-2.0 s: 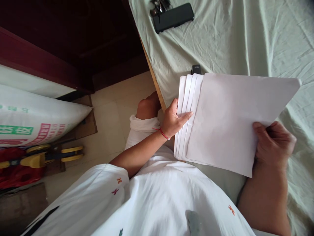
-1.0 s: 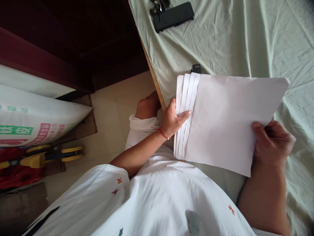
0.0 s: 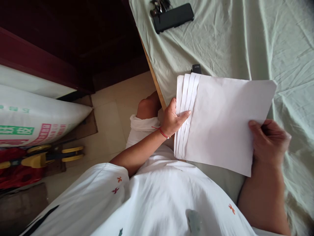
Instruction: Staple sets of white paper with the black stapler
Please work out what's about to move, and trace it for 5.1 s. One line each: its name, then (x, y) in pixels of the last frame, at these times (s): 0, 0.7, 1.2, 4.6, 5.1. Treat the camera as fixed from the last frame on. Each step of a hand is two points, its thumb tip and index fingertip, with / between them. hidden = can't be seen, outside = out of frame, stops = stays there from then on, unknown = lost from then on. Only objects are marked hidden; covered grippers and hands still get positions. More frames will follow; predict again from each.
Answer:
stack of white paper sheets: (222, 121) (222, 122) (224, 116) (231, 106) (228, 114)
left hand: (193, 110)/(185, 102) (189, 100)/(193, 101) (203, 109)/(196, 102) unknown
right hand: (249, 122)/(251, 123) (248, 122)/(249, 123) (249, 122)/(256, 117) (245, 118)/(251, 114) (256, 120)/(252, 113)

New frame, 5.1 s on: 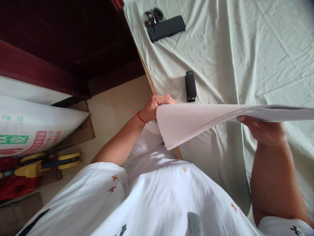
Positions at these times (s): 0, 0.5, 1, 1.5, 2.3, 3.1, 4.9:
stack of white paper sheets: (218, 117) (221, 93) (221, 122) (222, 141) (218, 133) (219, 133) (219, 118)
left hand: (176, 110)/(177, 110) (180, 104)/(182, 101) (193, 115)/(183, 121) (195, 123)/(184, 121) (183, 102)/(186, 96) (187, 97)/(195, 91) (191, 115)/(179, 122)
right hand: (242, 121)/(239, 115) (234, 111)/(244, 102) (244, 119)/(268, 99) (237, 127)/(237, 127) (234, 122)/(234, 125) (236, 123)/(237, 128) (234, 123)/(236, 125)

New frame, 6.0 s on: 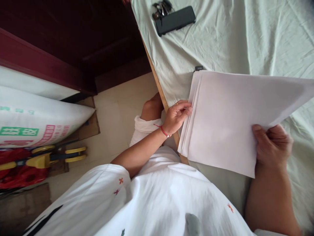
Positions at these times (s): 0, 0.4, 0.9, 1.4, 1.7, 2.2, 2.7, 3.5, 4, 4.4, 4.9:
stack of white paper sheets: (230, 119) (224, 122) (228, 122) (230, 121) (223, 124) (223, 126) (224, 125) (224, 124) (227, 121) (222, 125) (221, 124)
left hand: (192, 108)/(193, 108) (196, 110)/(186, 113) (192, 107)/(190, 103) (192, 108)/(193, 107) (195, 110)/(187, 113) (195, 111)/(185, 97) (195, 110)/(189, 109) (196, 110)/(192, 108) (195, 109)/(191, 108) stops
right hand: (253, 127)/(256, 123) (251, 124)/(254, 125) (254, 124)/(256, 127) (254, 125)/(258, 127) (253, 124)/(255, 124) (250, 124)/(254, 123) (252, 124)/(253, 122) (253, 124)/(254, 123) (259, 123)/(260, 125) (253, 125)/(255, 124) (252, 124)/(253, 124)

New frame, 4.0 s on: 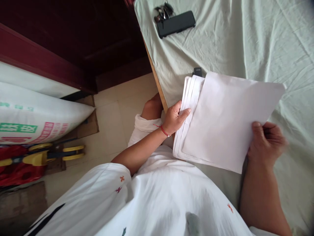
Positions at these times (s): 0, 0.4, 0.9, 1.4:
stack of white paper sheets: (223, 121) (219, 124) stops
right hand: (254, 123)/(255, 125) (249, 125)/(251, 124) stops

